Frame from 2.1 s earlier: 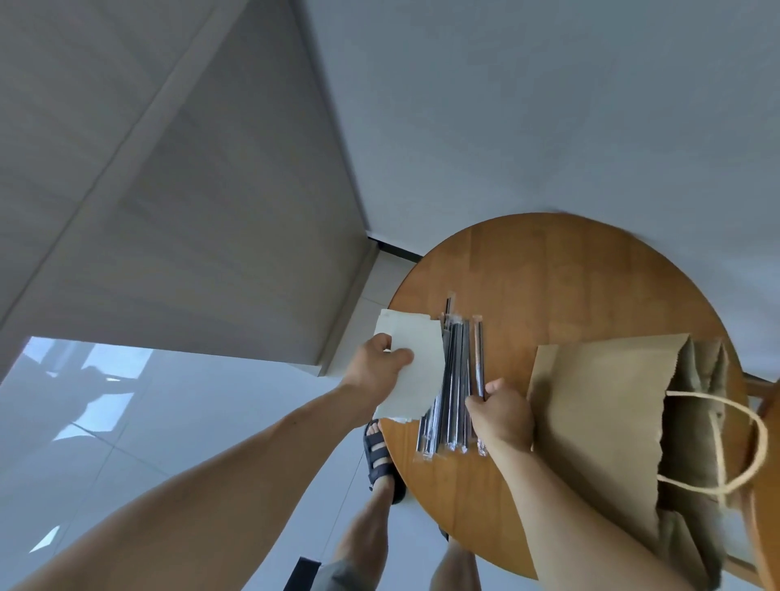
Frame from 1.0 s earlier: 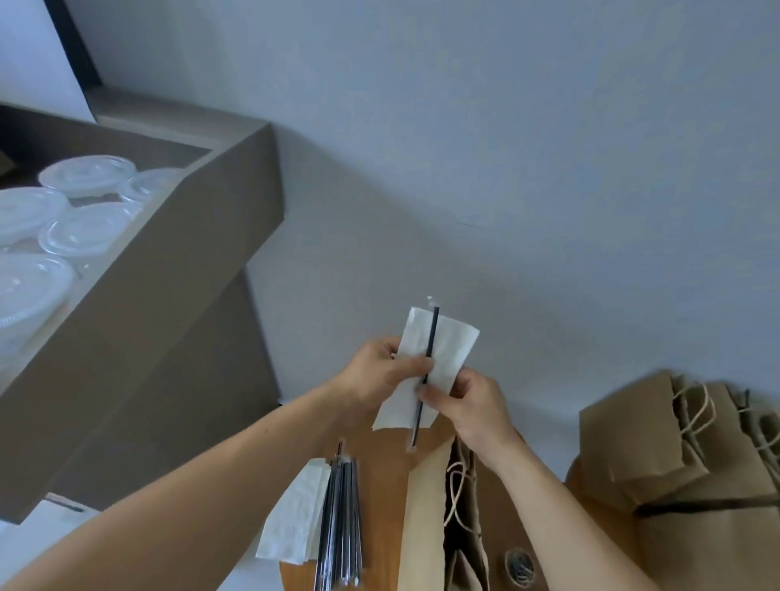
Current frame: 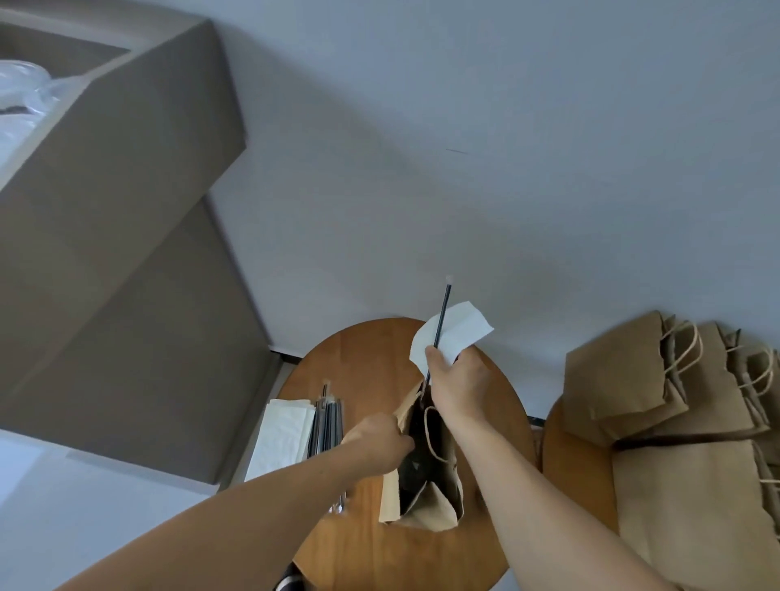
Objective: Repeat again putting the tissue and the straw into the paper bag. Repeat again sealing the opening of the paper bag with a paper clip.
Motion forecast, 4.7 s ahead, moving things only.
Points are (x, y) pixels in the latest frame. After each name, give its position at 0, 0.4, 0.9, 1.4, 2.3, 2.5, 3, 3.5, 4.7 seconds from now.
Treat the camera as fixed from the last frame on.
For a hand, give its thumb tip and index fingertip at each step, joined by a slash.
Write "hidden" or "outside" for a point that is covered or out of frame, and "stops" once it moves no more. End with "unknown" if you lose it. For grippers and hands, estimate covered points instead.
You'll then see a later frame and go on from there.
white tissue: (451, 334) (451, 400) (412, 435) (414, 442) (425, 468) (425, 468) hidden hidden hidden
wrapped black straw: (436, 341) (434, 410) (403, 447) (406, 458) (422, 471) (422, 471) hidden hidden hidden
brown paper bag: (422, 469) (434, 475) (433, 468) (433, 460) (428, 471) (434, 455) (428, 457) (428, 450) (441, 427)
left hand: (408, 439)/(398, 451) (387, 427)/(383, 442) (384, 437)/(384, 454) (383, 437)/(380, 451) (408, 450)/(409, 468) (387, 447)/(389, 470) (453, 496)/(440, 474) (419, 421)/(407, 439) (432, 390)/(427, 406)
right hand: (429, 346)/(438, 350) (439, 429)/(446, 433) (413, 447)/(406, 455) (417, 442)/(416, 441) (445, 439)/(449, 455) (480, 432)/(480, 456) (453, 439)/(446, 460) (466, 416)/(457, 382) (515, 462)/(506, 467)

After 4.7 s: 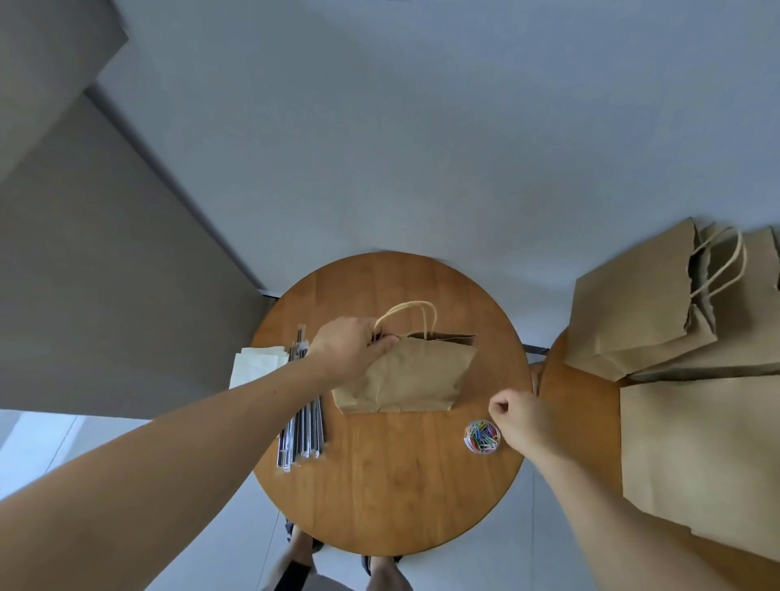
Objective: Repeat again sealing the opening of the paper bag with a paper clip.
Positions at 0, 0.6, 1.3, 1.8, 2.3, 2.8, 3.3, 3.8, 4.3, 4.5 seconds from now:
brown paper bag: (408, 373) (411, 370) (411, 372) (411, 375) (395, 382) stops
small paper clip: hidden hidden hidden (467, 391) (415, 336) (411, 331) (405, 338) (412, 330) (404, 330) (404, 330)
left hand: (394, 333)/(381, 353) (390, 335)/(381, 346) (391, 333)/(404, 348) (393, 337)/(380, 357) (394, 337)/(376, 352) (396, 332)/(393, 340) (397, 332)/(394, 341) (396, 333)/(389, 347) (395, 330)/(395, 338) (395, 328)/(394, 336)
right hand: (499, 404)/(490, 410) (482, 437)/(481, 443) (481, 429)/(483, 437) (462, 397)/(465, 391) (410, 342)/(414, 335) (408, 335)/(412, 325) (404, 339)/(418, 346) (414, 333)/(411, 320) (407, 329)/(403, 323) (407, 328)/(403, 324)

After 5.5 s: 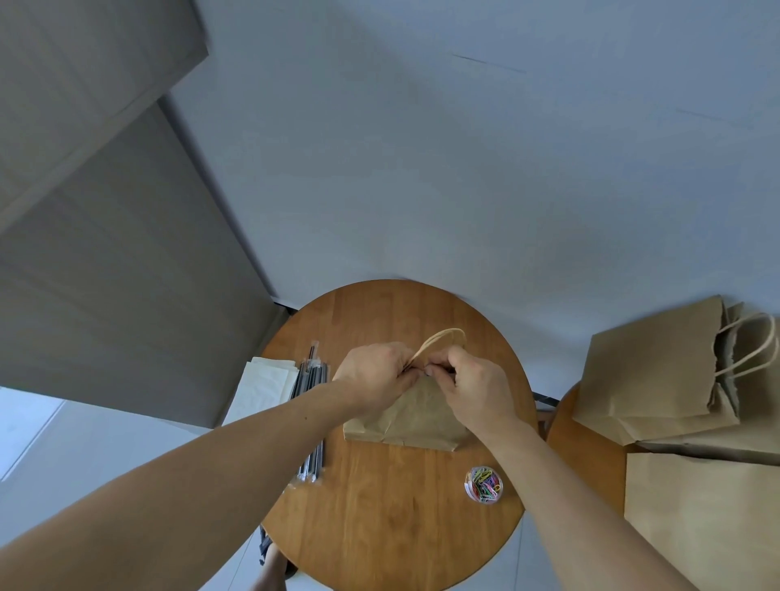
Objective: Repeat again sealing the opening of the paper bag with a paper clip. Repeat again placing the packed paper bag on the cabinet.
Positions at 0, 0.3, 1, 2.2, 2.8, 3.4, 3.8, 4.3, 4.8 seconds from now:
brown paper bag: (407, 414) (408, 415) (408, 415) (408, 398) (398, 276) (133, 11) outside outside outside
small paper clip: (427, 369) (426, 370) (425, 376) (419, 377) (338, 232) hidden hidden hidden outside
left hand: (418, 365)/(417, 370) (417, 365)/(418, 371) (419, 365)/(415, 371) (343, 383)/(346, 392) (175, 287)/(183, 307) unknown
right hand: (429, 368)/(431, 364) (429, 367)/(431, 364) (428, 372)/(433, 374) (469, 389)/(470, 394) (455, 244)/(451, 262) unknown

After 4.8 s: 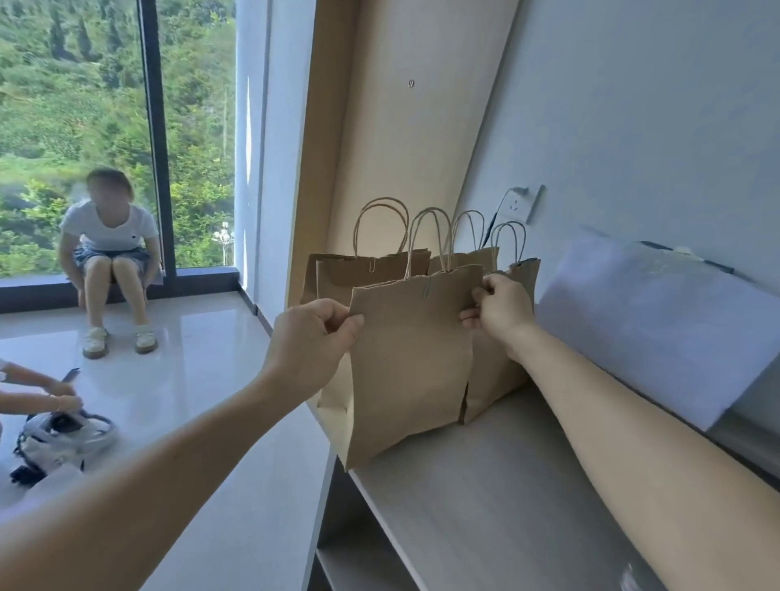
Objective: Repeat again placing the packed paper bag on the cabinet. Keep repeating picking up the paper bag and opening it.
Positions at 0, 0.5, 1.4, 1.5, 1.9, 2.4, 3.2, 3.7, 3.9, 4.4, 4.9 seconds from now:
brown paper bag: (405, 363) (415, 379) (385, 329) stops
left hand: (357, 314)/(357, 332) (361, 321)/(359, 332) (544, 398)/(534, 345) (634, 453)/(611, 387) outside unknown
right hand: (481, 292)/(474, 285) (476, 282)/(463, 269) (612, 401)/(621, 368) (724, 480)/(728, 436) unknown

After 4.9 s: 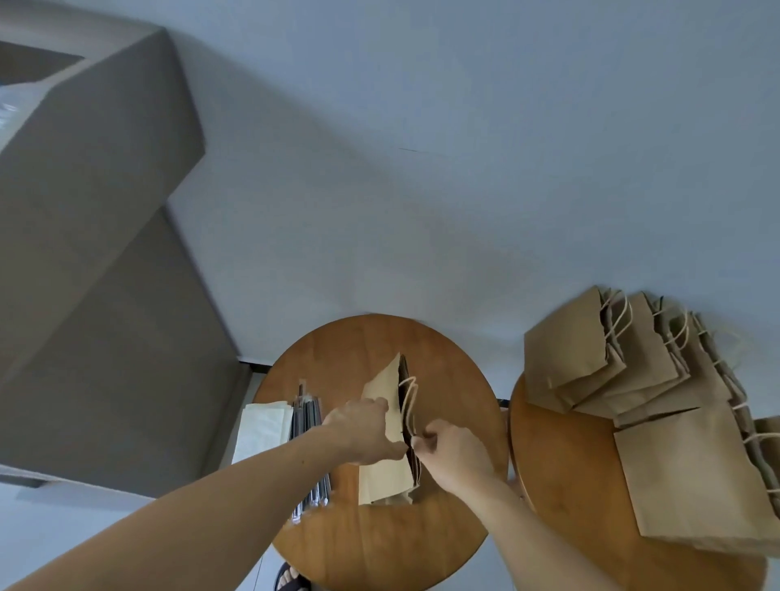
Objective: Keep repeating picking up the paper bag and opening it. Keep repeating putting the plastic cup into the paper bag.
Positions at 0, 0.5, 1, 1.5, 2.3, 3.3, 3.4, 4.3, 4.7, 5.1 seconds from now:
brown paper bag: (390, 433) (398, 416) (403, 409) (409, 415) (376, 406) stops
clear lidded plastic cup: outside outside outside outside outside outside outside outside (166, 152) (426, 293)
left hand: (405, 443)/(382, 407) (402, 418)/(384, 418) (376, 415)/(367, 416) (365, 404)/(355, 411) (363, 323)/(348, 282) outside outside outside (72, 136)/(65, 82) (365, 289)/(356, 253)
right hand: (415, 433)/(423, 431) (410, 421)/(420, 407) (416, 406)/(430, 420) (441, 412)/(445, 421) (421, 328)/(420, 297) outside outside outside (96, 165)/(70, 1) (412, 305)/(407, 224)

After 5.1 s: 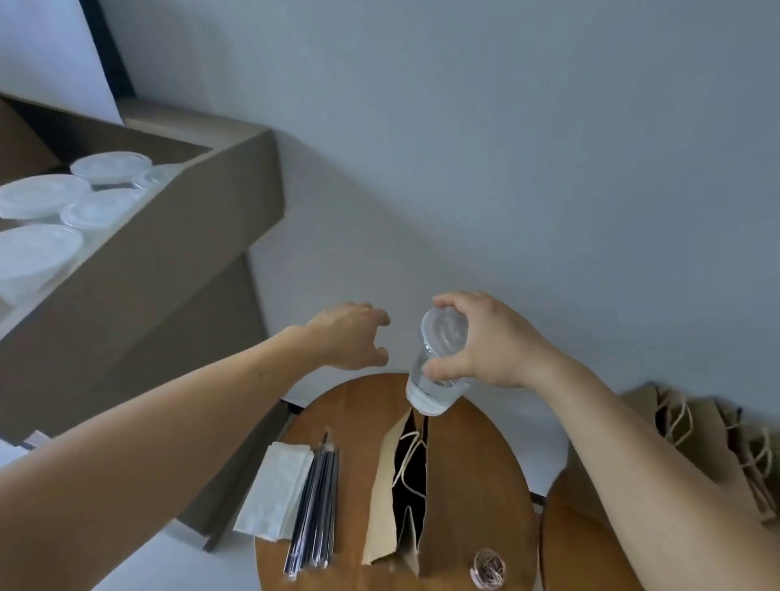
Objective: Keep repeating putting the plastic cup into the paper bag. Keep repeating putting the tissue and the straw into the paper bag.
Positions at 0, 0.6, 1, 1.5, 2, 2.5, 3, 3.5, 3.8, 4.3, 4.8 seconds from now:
brown paper bag: (397, 497) (399, 490) (410, 493) (424, 485) (440, 488) (437, 494) (425, 494) stops
clear lidded plastic cup: (441, 361) (429, 389) (439, 430) (412, 492) (417, 499) (407, 504) (416, 484) hidden hidden hidden hidden
left hand: (389, 349)/(388, 314) (409, 480)/(388, 460) (379, 458)/(375, 462) (385, 472)/(381, 470) (382, 468)/(379, 464) (383, 464)/(381, 460) (400, 461)/(389, 454) (335, 413)/(341, 414) (280, 427)/(280, 427) (257, 459)/(263, 454) (254, 463)/(259, 457)
right hand: (420, 370)/(431, 295) (416, 382)/(454, 347) (427, 436)/(454, 383) (413, 521)/(406, 460) (405, 521)/(418, 469) (396, 521)/(409, 474) (409, 461)/(432, 466) (375, 361)/(371, 356) (317, 441)/(319, 441) (290, 484)/(297, 500) (300, 489)/(296, 501)

